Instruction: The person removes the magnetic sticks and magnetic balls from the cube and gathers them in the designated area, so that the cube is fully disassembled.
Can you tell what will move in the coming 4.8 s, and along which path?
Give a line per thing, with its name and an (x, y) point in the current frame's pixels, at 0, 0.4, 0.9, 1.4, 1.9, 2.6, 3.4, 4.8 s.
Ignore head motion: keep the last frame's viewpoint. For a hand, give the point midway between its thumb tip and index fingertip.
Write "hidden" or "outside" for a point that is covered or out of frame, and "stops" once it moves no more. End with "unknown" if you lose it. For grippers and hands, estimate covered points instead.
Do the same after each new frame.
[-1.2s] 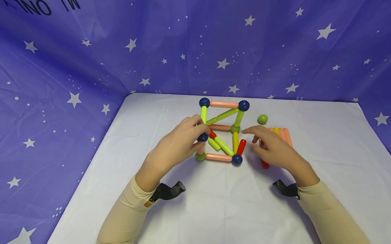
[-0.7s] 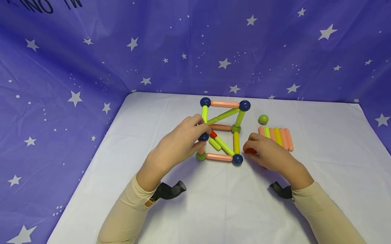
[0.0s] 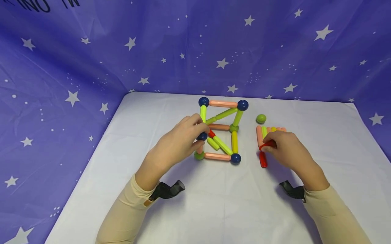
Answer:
short red magnetic stick: (268, 144) (271, 152) (276, 162) (271, 160) (269, 160) stops
short lime magnetic stick: (213, 144) (213, 144) (213, 144) (213, 144) (213, 144) (213, 144) (208, 144) (277, 163)
right hand: (264, 150) (275, 162) (275, 160) (271, 159) (269, 159) (234, 140) (211, 149) (277, 161)

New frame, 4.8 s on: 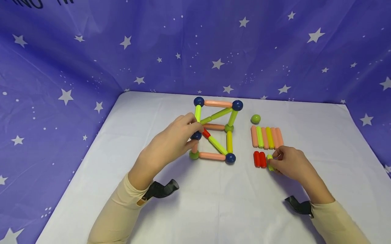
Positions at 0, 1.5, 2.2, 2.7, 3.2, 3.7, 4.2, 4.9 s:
dark blue magnetic ball: (237, 105) (234, 104) (235, 104) (239, 104) (246, 99) (268, 112) (264, 120) (264, 120)
right hand: (271, 161) (227, 106) (229, 108) (232, 108) (241, 101) (264, 112) (262, 121) (263, 119)

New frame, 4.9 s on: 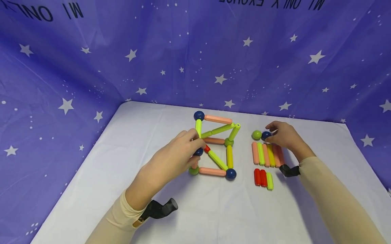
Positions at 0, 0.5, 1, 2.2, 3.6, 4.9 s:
long pink magnetic stick: (218, 119) (218, 119) (213, 124) (268, 145) (287, 156) (287, 156)
long lime magnetic stick: (222, 129) (222, 129) (222, 129) (222, 129) (222, 129) (223, 119)
right hand: (265, 134) (228, 118) (212, 124) (267, 146) (278, 140) (224, 121)

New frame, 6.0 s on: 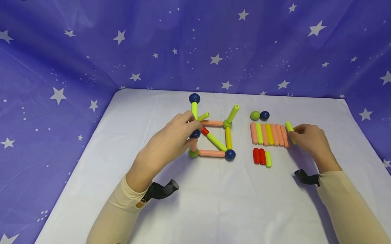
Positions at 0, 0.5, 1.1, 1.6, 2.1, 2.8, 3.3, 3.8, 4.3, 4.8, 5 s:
long lime magnetic stick: (233, 113) (233, 113) (230, 116) (238, 125) (240, 131) (255, 132) (296, 130) (295, 136) stops
right hand: (291, 131) (288, 123) (232, 115) (242, 129) (245, 136) (258, 136) (299, 132) (299, 138) (297, 134) (283, 130) (270, 130)

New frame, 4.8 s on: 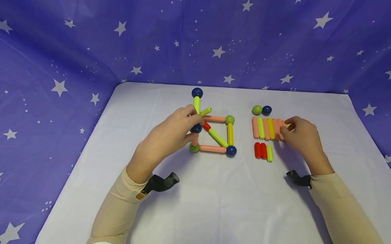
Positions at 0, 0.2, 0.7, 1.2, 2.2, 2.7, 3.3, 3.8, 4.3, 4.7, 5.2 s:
magnetic stick-and-ball cube frame: (213, 127) (213, 127) (214, 128) (213, 130) (213, 128) (213, 128) (213, 128) (205, 124) (195, 131) (203, 136) (205, 134)
short lime magnetic stick: (206, 112) (206, 112) (206, 112) (207, 117) (273, 135) (275, 154) stops
dark blue magnetic ball: (196, 127) (196, 128) (197, 128) (197, 128) (196, 128) (196, 128) (195, 128) (197, 131) (212, 123) (226, 132) (227, 131)
long pink magnetic stick: (195, 140) (195, 140) (195, 140) (195, 140) (195, 140) (195, 140) (195, 140) (196, 145) (212, 138) (223, 144) (223, 144)
left hand: (199, 133) (200, 133) (200, 133) (200, 132) (199, 133) (200, 135) (189, 92) (190, 93) (173, 126) (186, 133) (189, 129)
right hand: (285, 126) (272, 125) (217, 115) (204, 118) (272, 135) (274, 152) (235, 135) (192, 131) (208, 126) (219, 134) (220, 134)

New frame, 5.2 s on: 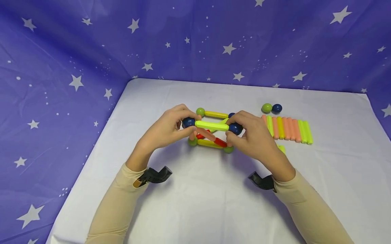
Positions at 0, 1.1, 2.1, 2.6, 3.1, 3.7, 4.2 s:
dark blue magnetic ball: (235, 128) (247, 120) (290, 107) (287, 109) stops
long pink magnetic stick: (230, 141) (232, 140) (232, 140) (232, 140) (232, 140) (232, 141) (244, 158)
right hand: (228, 131) (241, 121) (290, 105) (289, 106) (288, 102) (232, 147) (244, 162)

